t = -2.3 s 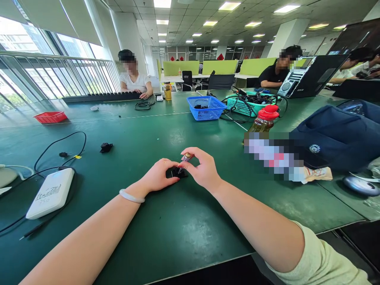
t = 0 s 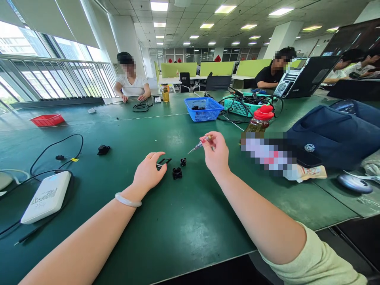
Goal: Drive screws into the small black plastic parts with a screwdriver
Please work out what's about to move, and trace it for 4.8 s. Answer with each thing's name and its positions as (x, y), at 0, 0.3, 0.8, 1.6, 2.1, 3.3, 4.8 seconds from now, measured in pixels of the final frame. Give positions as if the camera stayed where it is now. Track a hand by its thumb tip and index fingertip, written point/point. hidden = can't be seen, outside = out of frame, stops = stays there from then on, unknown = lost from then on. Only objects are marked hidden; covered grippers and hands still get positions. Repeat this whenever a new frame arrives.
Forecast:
small screwdriver: (198, 146) (189, 153) (193, 151) (195, 152) (194, 156) stops
small black plastic assembly: (177, 173) (177, 173) (175, 174) (107, 162) stops
left hand: (165, 165)/(165, 156) (169, 170)/(168, 164) (180, 177)/(180, 173) (111, 163)/(102, 156) (101, 159)/(96, 152) (93, 157)/(90, 146) (103, 160)/(103, 148)
right hand: (202, 139)/(205, 137) (194, 145)/(196, 144) (196, 145)/(198, 143) (197, 144)/(199, 142) (193, 148)/(193, 146) stops

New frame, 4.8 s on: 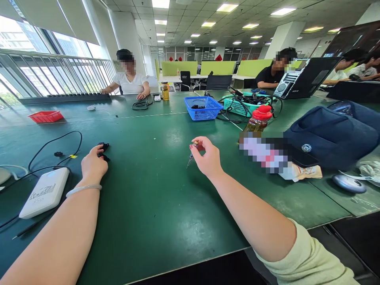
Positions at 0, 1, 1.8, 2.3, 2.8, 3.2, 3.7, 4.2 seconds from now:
left hand: (102, 157)/(102, 146) (102, 152)/(98, 148) (105, 151)/(100, 153) (102, 152)/(98, 156) (109, 158)/(91, 153) (100, 166)/(89, 155) (105, 156)/(105, 142) unknown

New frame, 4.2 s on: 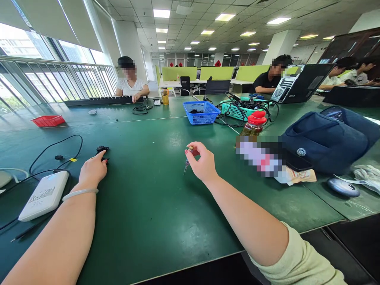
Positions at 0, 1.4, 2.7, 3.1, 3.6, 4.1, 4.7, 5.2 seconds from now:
small screwdriver: (188, 159) (188, 160) (181, 158) (176, 160) stops
small black plastic assembly: (105, 162) (101, 162) (172, 171) stops
right hand: (186, 152)/(187, 150) (186, 152)/(187, 150) (180, 159)/(177, 154) (179, 160)/(167, 154) (177, 159)/(169, 155) (183, 159)/(171, 152) (183, 157)/(175, 151) (182, 157)/(175, 152)

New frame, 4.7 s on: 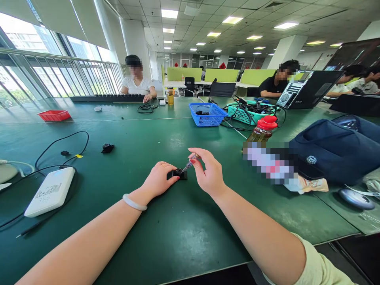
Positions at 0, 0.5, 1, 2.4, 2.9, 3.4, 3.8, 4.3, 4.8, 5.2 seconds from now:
left hand: (178, 177)/(178, 172) (178, 177)/(178, 173) (177, 177)/(179, 173) (176, 177)/(182, 165) (177, 177)/(181, 164) (179, 178)/(182, 168) stops

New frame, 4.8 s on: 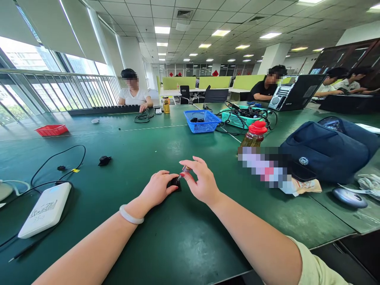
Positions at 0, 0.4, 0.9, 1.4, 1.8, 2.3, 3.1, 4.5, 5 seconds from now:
right hand: (186, 171)/(179, 164) (186, 170)/(180, 162) (189, 169)/(183, 159) (186, 170)/(183, 161) (189, 168)/(185, 159) (192, 167)/(187, 157) (188, 173)/(180, 165) (188, 174)/(181, 167) (185, 178)/(178, 176)

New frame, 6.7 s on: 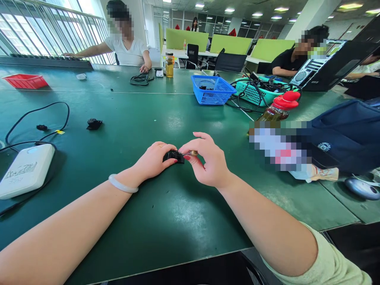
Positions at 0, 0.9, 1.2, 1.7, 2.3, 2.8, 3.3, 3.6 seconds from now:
small screwdriver: (189, 154) (183, 164) (183, 157) (190, 147) (191, 142) (190, 145) (190, 146) (186, 147)
right hand: (191, 153)/(182, 156) (177, 163)/(177, 166) (180, 158)/(178, 160) (192, 145)/(186, 137) (194, 141)/(190, 125) (194, 142)/(187, 135) (195, 142)/(190, 134) (191, 145)/(183, 139)

